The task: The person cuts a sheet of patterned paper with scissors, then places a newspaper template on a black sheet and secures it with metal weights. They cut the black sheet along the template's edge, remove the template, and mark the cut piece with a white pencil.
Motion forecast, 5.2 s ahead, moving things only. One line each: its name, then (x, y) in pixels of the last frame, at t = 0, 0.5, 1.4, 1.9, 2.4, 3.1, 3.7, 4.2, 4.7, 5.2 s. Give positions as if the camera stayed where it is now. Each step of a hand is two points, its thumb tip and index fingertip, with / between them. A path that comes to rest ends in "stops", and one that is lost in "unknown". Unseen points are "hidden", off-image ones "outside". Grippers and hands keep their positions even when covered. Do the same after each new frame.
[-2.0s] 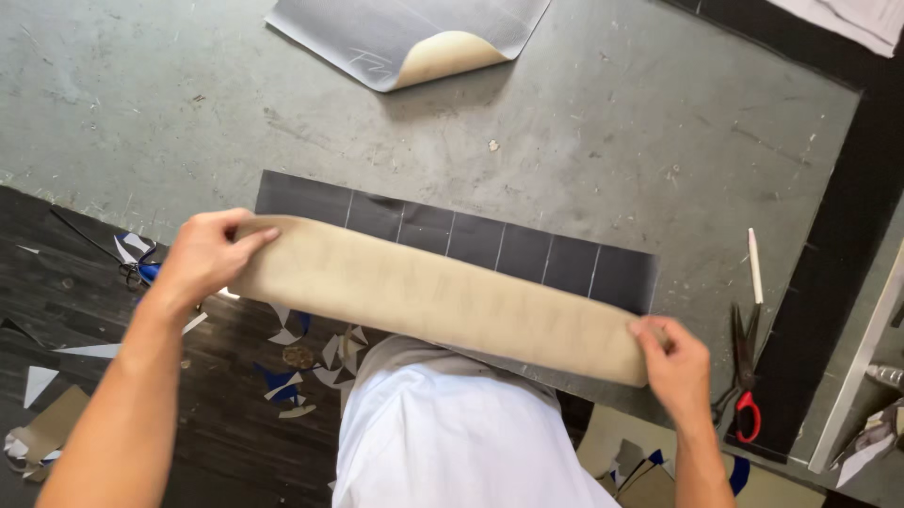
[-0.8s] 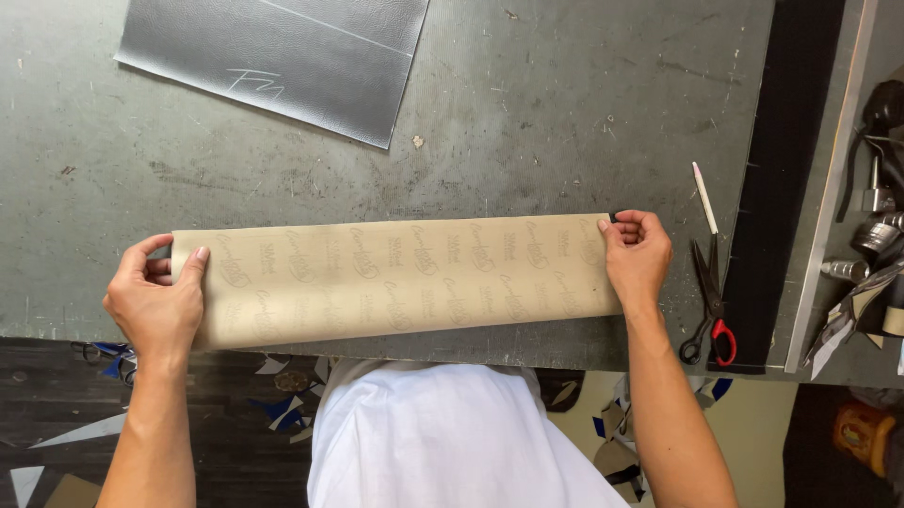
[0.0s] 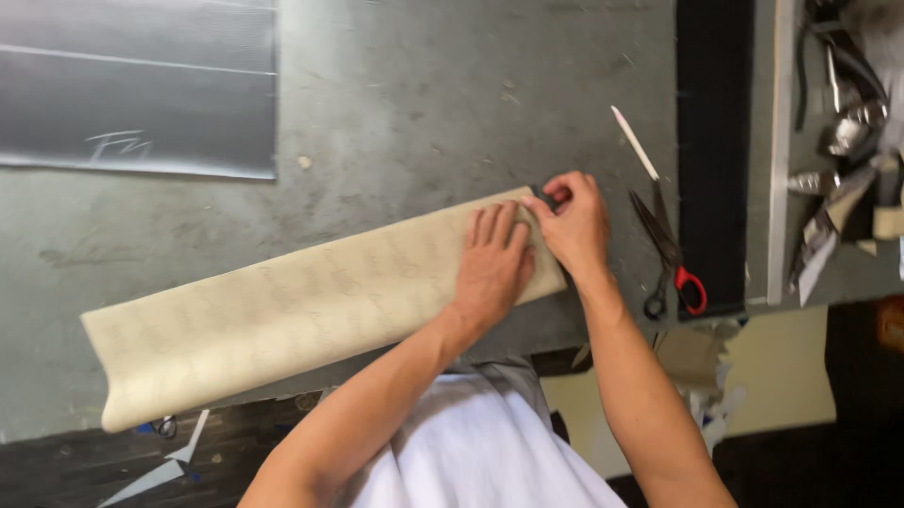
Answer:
black sheet with beige patterned backing: (325, 303) (317, 300) (324, 306) (326, 312) (328, 319) (332, 318) (356, 320) (355, 326) (362, 319) (367, 316)
red and black scissors: (668, 257) (663, 254) (512, 359) (500, 379) (506, 379) (516, 382) (557, 348) (566, 321) (572, 301) (577, 292)
left hand: (531, 254)/(524, 223) (503, 264)/(532, 228) (521, 300)/(497, 223) (521, 305)/(499, 231) (524, 310)/(503, 238) (526, 313)/(507, 240) (521, 289)/(512, 240) (534, 286)/(525, 237) (537, 277)/(527, 229) (537, 273)/(528, 225)
right hand: (525, 203)/(550, 193) (638, 303)/(672, 282) (469, 396)/(485, 387) (459, 412)/(470, 408) (468, 410)/(479, 403) (480, 418)/(491, 415) (549, 401)/(554, 386) (551, 367)/(561, 356) (560, 352)/(569, 340) (565, 335)/(573, 323)

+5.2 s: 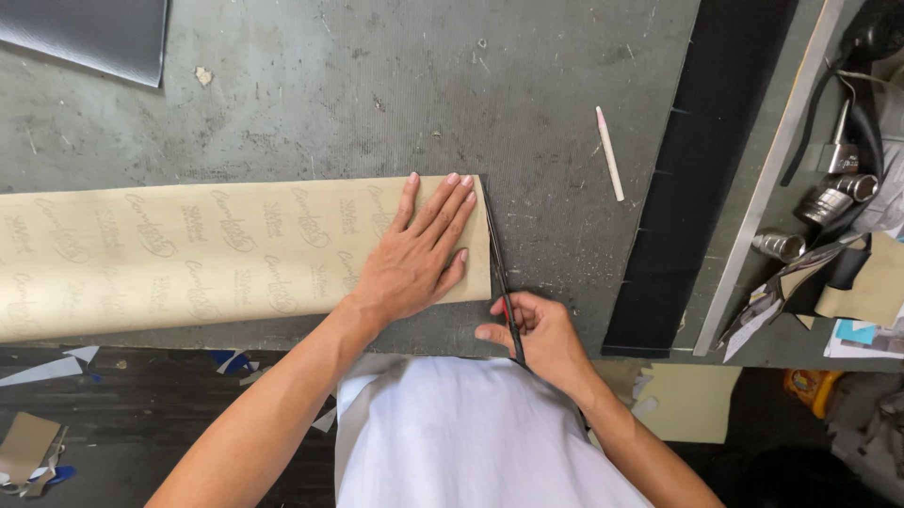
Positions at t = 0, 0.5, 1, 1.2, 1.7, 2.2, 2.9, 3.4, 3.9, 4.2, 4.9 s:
black sheet with beige patterned backing: (219, 257) (224, 252) (182, 240) (161, 244) (163, 236) (242, 257) (429, 243) (290, 275) outside outside outside
black sheet with white lines and lettering: (85, 34) (85, 34) (85, 34) (85, 34) (85, 34) (85, 34) outside (44, 41) (44, 41) (44, 41) outside
red and black scissors: (504, 289) (509, 272) (527, 261) (581, 312) (571, 255) (577, 246) stops
left hand: (464, 254)/(467, 191) (465, 248)/(471, 186) (470, 208)/(464, 151) (495, 296)/(498, 244) (287, 194)/(269, 141) (214, 224)/(197, 208) (29, 187)/(9, 170) (355, 302)/(343, 245) outside outside outside
right hand: (479, 333)/(493, 320) (486, 321)/(501, 311) (498, 313)/(510, 302) (541, 317)/(553, 311) (542, 299)/(594, 265) (449, 264)/(488, 221) (580, 168)/(592, 159) unknown

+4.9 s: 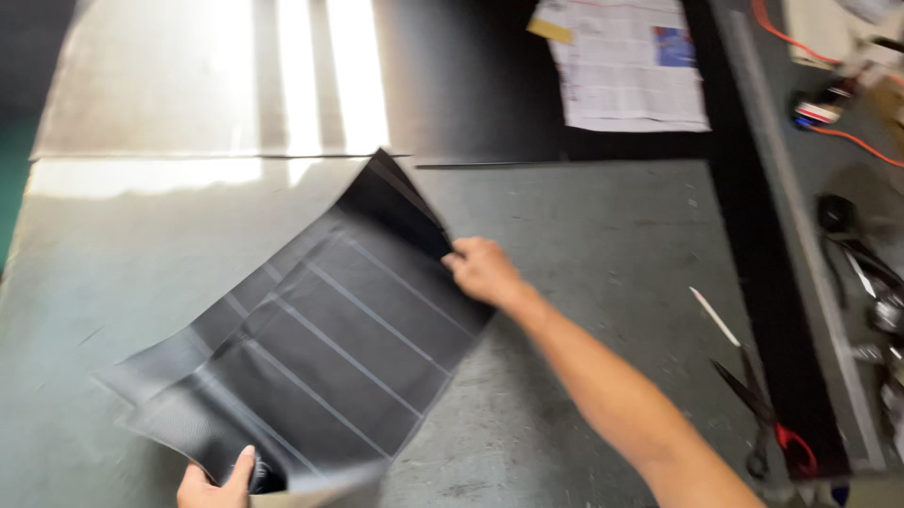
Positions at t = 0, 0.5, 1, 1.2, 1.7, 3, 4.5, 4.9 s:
black sheet with beige patterned backing: (318, 353) (613, 441) outside outside stops
black sheet with white lines and lettering: (155, 374) (593, 376) hidden hidden hidden hidden hidden hidden
red and black scissors: (763, 413) (763, 413) (763, 413) (763, 413) (757, 391) outside outside outside
smartphone with orange cable: (826, 103) hidden hidden hidden hidden hidden (860, 86) (859, 89)
left hand: (256, 439)/(228, 425) outside/(605, 473) outside/(631, 492) outside (649, 435)/(649, 414) (770, 281)/(769, 259) (765, 263)/(758, 243) (763, 265)/(755, 245)
right hand: (443, 258)/(454, 257) (683, 506)/(680, 480) outside outside (747, 409)/(771, 381) outside (835, 116)/outside (880, 86)/outside

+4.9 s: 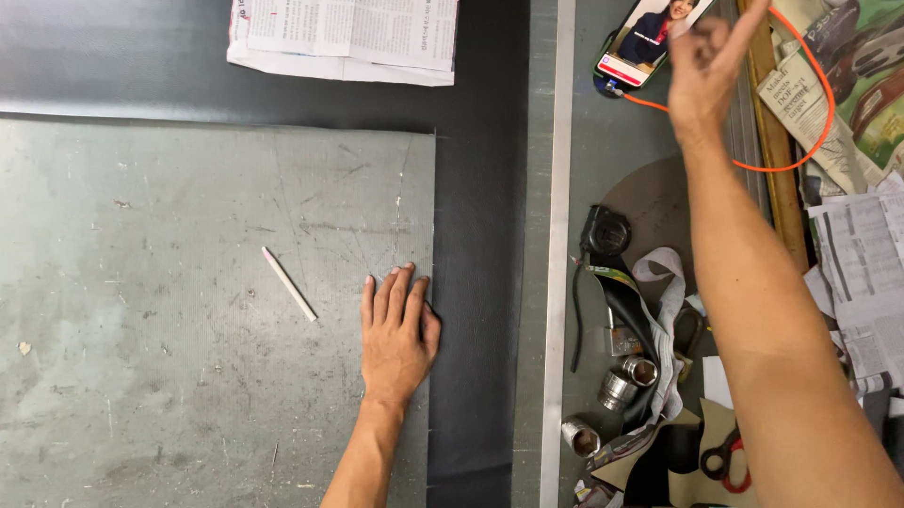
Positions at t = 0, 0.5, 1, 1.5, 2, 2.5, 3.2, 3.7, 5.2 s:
short newspaper template: hidden hidden hidden hidden hidden hidden (846, 493) (509, 428) (459, 398)
left hand: (424, 307)/(422, 278) (426, 306)/(422, 276) (426, 307)/(422, 276) (425, 307)/(422, 278) (422, 315)/(419, 285) (423, 321)/(422, 291) (505, 476)/(498, 430) (507, 459)/(469, 388) (448, 421)/(469, 385)
right hand: (674, 37)/outside outside outside outside (733, 277)/(729, 264) (674, 441)/(691, 403) (894, 439)/outside (544, 390)/(558, 379) outside/(500, 496)

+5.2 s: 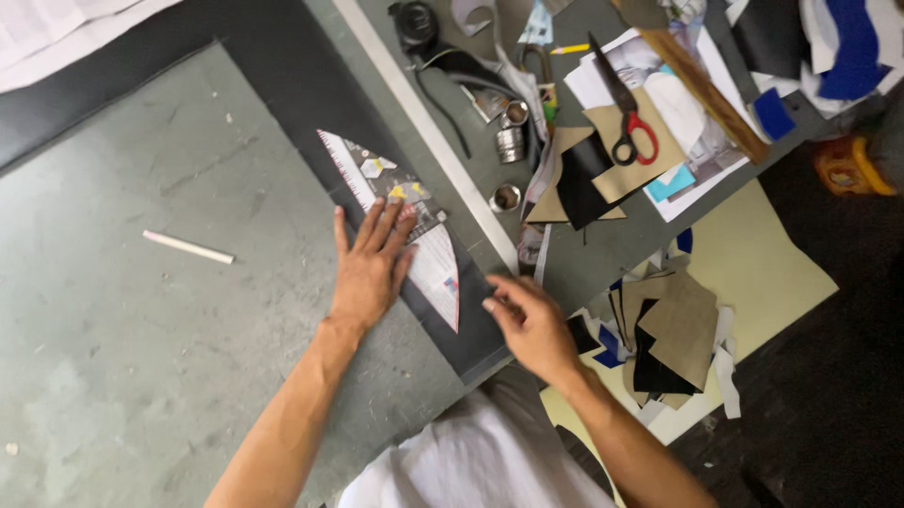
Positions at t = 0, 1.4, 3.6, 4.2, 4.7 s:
short newspaper template: (403, 219) (438, 5) (438, 5) (438, 5) hidden
long curved newspaper template: hidden (586, 65) (367, 189) stops
left hand: (415, 252)/(409, 210) (357, 296)/(345, 266) unknown
right hand: (491, 302)/(490, 275) outside (459, 325)/(459, 293) stops

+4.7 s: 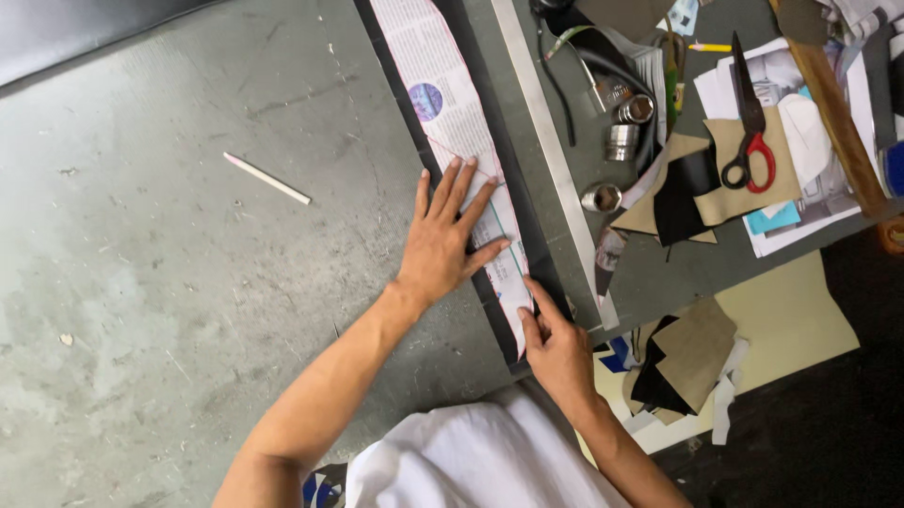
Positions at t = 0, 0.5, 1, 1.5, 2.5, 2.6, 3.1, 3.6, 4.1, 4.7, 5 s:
long curved newspaper template: (455, 148) (464, 161) (739, 318) (481, 172) (469, 156) (473, 166) (476, 174) (483, 177) (476, 173) (486, 182) (496, 192)
left hand: (508, 246)/(493, 178) (497, 279)/(539, 233) (865, 258)/(868, 235) unknown
right hand: (521, 314)/(528, 279) (530, 342)/(550, 292) (631, 332)/(721, 239) (552, 298)/(547, 292) (539, 309)/(552, 325) (540, 311)/(555, 323) (557, 321)/(574, 335) (575, 321)/(587, 334) (560, 324)/(579, 333) (593, 286)/(610, 290) (602, 283)/(618, 286)

